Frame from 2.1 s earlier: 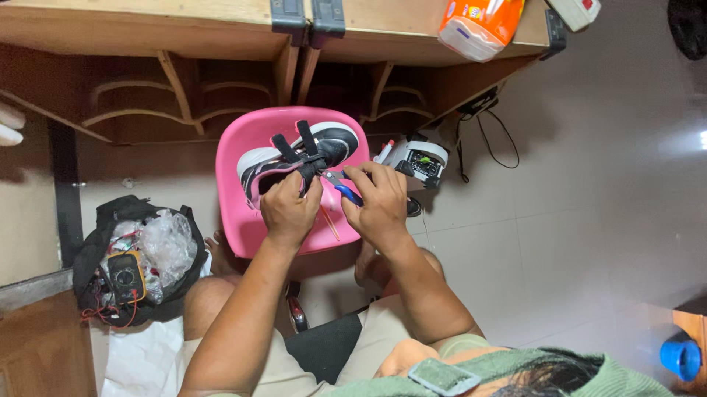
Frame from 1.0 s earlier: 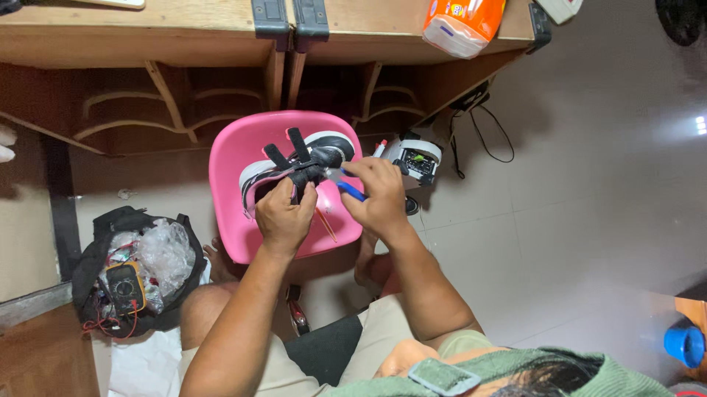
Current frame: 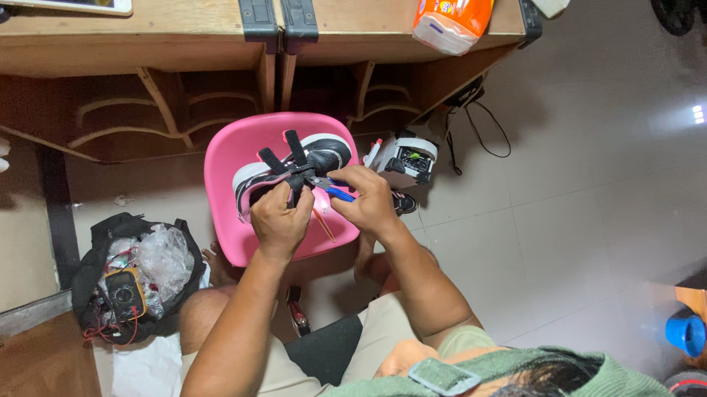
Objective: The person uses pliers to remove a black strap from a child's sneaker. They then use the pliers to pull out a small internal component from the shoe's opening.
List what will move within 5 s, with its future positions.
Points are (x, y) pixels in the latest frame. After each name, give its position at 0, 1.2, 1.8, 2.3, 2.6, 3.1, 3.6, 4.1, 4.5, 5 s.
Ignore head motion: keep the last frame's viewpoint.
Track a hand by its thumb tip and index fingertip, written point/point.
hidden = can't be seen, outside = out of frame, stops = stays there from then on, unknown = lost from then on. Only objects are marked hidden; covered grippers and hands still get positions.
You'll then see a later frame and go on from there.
black and pink child's sneaker: (292, 172) (290, 173) (286, 173) (295, 179) (305, 178) (309, 174) (311, 174) (327, 168) stops
blue-handled pliers: (333, 190) (331, 191) (333, 193) (331, 196) (349, 183) (354, 181) (361, 186) (351, 198) (357, 192) (364, 178)
left hand: (307, 186)/(301, 192) (305, 181)/(298, 189) (309, 186)/(300, 196) (310, 189)/(299, 195) (306, 185)/(303, 180) (320, 194)/(322, 188) (321, 200)/(321, 189) (324, 194)/(318, 190) (315, 191)/(314, 189) (314, 189)/(311, 182)
right hand: (334, 195)/(333, 175) (334, 197)/(332, 171) (335, 199)/(331, 174) (333, 203)/(327, 181) (338, 189)/(345, 171) (333, 187)/(349, 170) (338, 188)/(358, 174) (333, 190)/(351, 183) (337, 186)/(354, 178) (342, 178)/(361, 167)

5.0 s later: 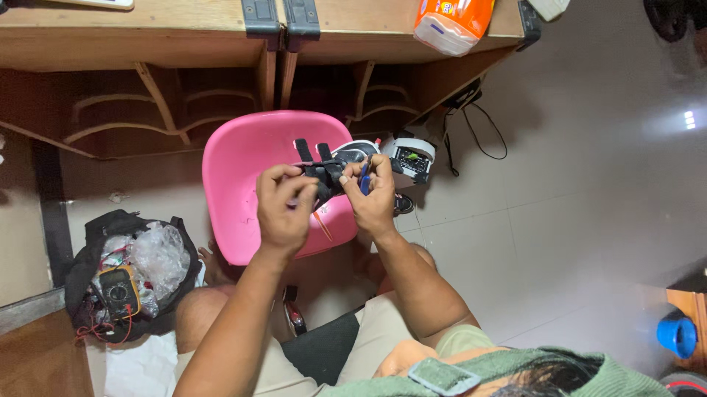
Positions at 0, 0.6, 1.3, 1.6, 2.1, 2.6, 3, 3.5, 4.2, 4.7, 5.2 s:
black and pink child's sneaker: (328, 172) (327, 181) (326, 180) (327, 183) (324, 182) (317, 183) (313, 175) (315, 177) (327, 183) (340, 162) (325, 165)
blue-handled pliers: (365, 178) (360, 169) (355, 172) (356, 167) (353, 169) (338, 192) (328, 193) (329, 190) (367, 157) (381, 145) (367, 144)
left hand: (315, 188)/(312, 182) (328, 194)/(325, 190) (330, 195)/(326, 191) (323, 191)/(321, 191) (323, 195)/(320, 191) (302, 183)/(301, 179) (300, 179)/(299, 176) (300, 178)/(301, 174) (258, 175)/(269, 179) (262, 212)/(244, 191) (304, 187)/(284, 183)
right hand: (342, 178)/(361, 167) (338, 177)/(354, 162) (335, 179)/(350, 165) (336, 176)/(354, 164) (334, 177)/(350, 164) (339, 199)/(341, 178) (333, 197)/(331, 180) (332, 198)/(333, 183) (347, 162)/(366, 153) (363, 143)/(381, 137) (347, 145)/(370, 139)

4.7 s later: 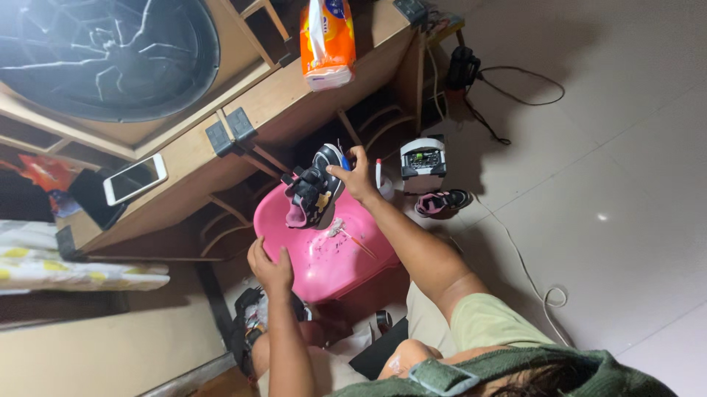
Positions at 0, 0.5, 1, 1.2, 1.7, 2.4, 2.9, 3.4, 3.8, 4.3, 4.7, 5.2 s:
black and pink child's sneaker: (316, 187) (306, 195) (300, 205) (294, 206) (286, 211) (297, 218) (290, 202) (306, 215) (312, 225) (327, 229) (325, 219) (325, 226)
blue-handled pliers: (344, 159) (325, 165) (313, 170) (310, 172) (303, 176) (319, 191) (297, 224) (322, 212) (320, 204) (315, 211) (316, 243) (327, 203)
left hand: (282, 246)/(261, 236) (301, 217)/(290, 220) (276, 216)/(262, 207) (271, 220)/(258, 211) (268, 226)/(252, 215) (278, 227)/(289, 223) (289, 220)/(292, 210) (312, 228)/(318, 232) (322, 238)/(319, 240) (323, 224)/(331, 224) (314, 220)/(324, 222) (330, 234)/(328, 223)
right hand: (325, 165)/(343, 153) (309, 174)/(326, 160) (298, 183)/(314, 165) (293, 185)/(307, 166) (286, 188)/(299, 168) (299, 199)/(314, 181) (293, 227)/(294, 213) (310, 218)/(312, 212) (315, 215)/(305, 194) (313, 213)/(302, 206) (323, 243)/(306, 236) (326, 210)/(313, 195)

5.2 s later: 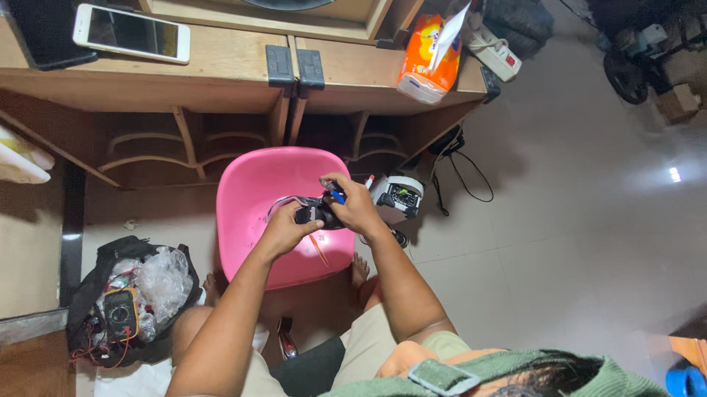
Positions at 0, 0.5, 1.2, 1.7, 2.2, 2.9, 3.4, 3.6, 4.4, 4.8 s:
black and pink child's sneaker: (313, 213) (318, 207) (363, 177) (374, 166) (370, 163) (439, 234) (429, 281) stops
black and pink child's sneaker: (398, 239) (398, 239) (398, 239) (398, 239) (398, 239) (398, 239) (398, 239) (392, 220) (371, 183) (277, 194)
blue-handled pliers: (335, 193) (332, 213) (370, 179) (365, 180) (367, 180) (425, 258) (383, 243) (383, 239) (381, 210) (372, 212)
left hand: (320, 224)/(318, 212) (307, 206)/(308, 203) (319, 195)/(316, 184) (324, 196)/(313, 180) (320, 190)/(311, 181) (305, 181)/(301, 171) (293, 181)/(289, 170) (286, 182)/(281, 172) (276, 180)/(268, 178) (255, 179)/(285, 166)
right hand: (329, 199)/(324, 178) (335, 217)/(324, 200) (349, 180)/(366, 181) (344, 179)/(363, 181) (344, 178)/(363, 178) (411, 252)/(423, 251) (383, 241)/(384, 230) (358, 251)/(356, 242) (365, 207)/(375, 205) (348, 202)/(358, 202)

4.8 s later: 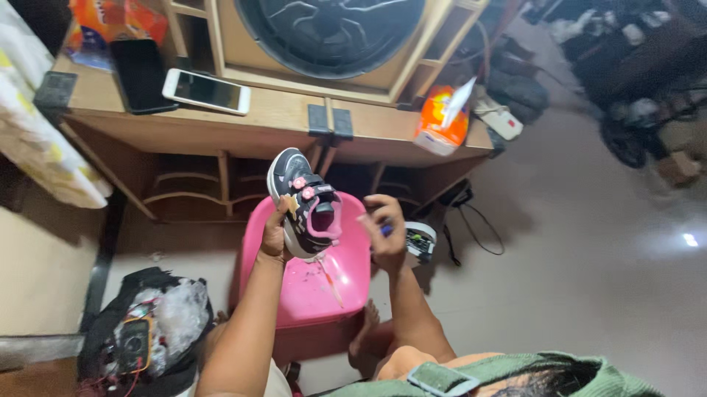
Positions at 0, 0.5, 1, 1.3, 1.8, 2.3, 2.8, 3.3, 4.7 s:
black and pink child's sneaker: (304, 203) (322, 203) (325, 203) (325, 209) (307, 207) (309, 202) stops
blue-handled pliers: (386, 228) (359, 217) (360, 221) (362, 218) (370, 210) (355, 212) (349, 217) (346, 217) (359, 214)
left hand: (282, 197)/(308, 187) (326, 213)/(311, 185) (331, 218)/(299, 177) (333, 221)/(303, 179) (294, 204)/(308, 197) (309, 208)/(299, 188) (313, 208)/(285, 174) (314, 208)/(283, 175) (308, 207)/(298, 189)
right hand: (364, 219)/(373, 219) (340, 221)/(348, 201) (340, 214)/(348, 203) (344, 211)/(347, 214) (361, 217)/(359, 195) (361, 221)/(356, 192) (352, 226)/(345, 197) (349, 227)/(344, 200) (337, 219)/(350, 203)

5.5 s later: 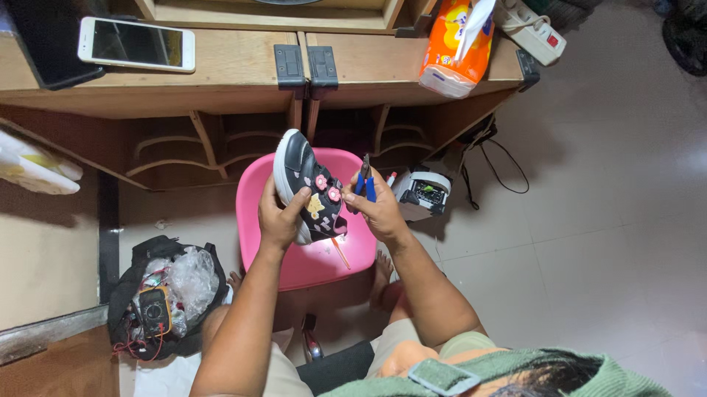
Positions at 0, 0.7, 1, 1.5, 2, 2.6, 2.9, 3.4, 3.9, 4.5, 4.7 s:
black and pink child's sneaker: (309, 189) (313, 191) (314, 197) (316, 201) (323, 227) (328, 236) (334, 236) (335, 243) (335, 240) (332, 236) (322, 228)
blue-handled pliers: (365, 181) (351, 195) (389, 167) (387, 170) (370, 175) (364, 186) (372, 180) (342, 195) (341, 194) (367, 179) (363, 180)
left hand: (306, 191)/(294, 171) (313, 192)/(290, 163) (309, 197)/(305, 181) (295, 198)/(274, 165) (341, 210)/(337, 207) (332, 202)/(330, 203) (317, 194)/(319, 198) (313, 192)/(318, 196) (313, 191)/(319, 198) (305, 189)/(310, 194) (281, 182)/(285, 189)
right hand: (346, 196)/(354, 183) (345, 195)/(347, 184) (370, 177)/(380, 165) (374, 183)/(374, 168) (351, 191)/(357, 176) (345, 194)/(352, 182) (356, 185)/(362, 171) (348, 203)/(340, 179) (348, 199)/(341, 179) (347, 182)/(352, 180) (344, 190)/(351, 183)

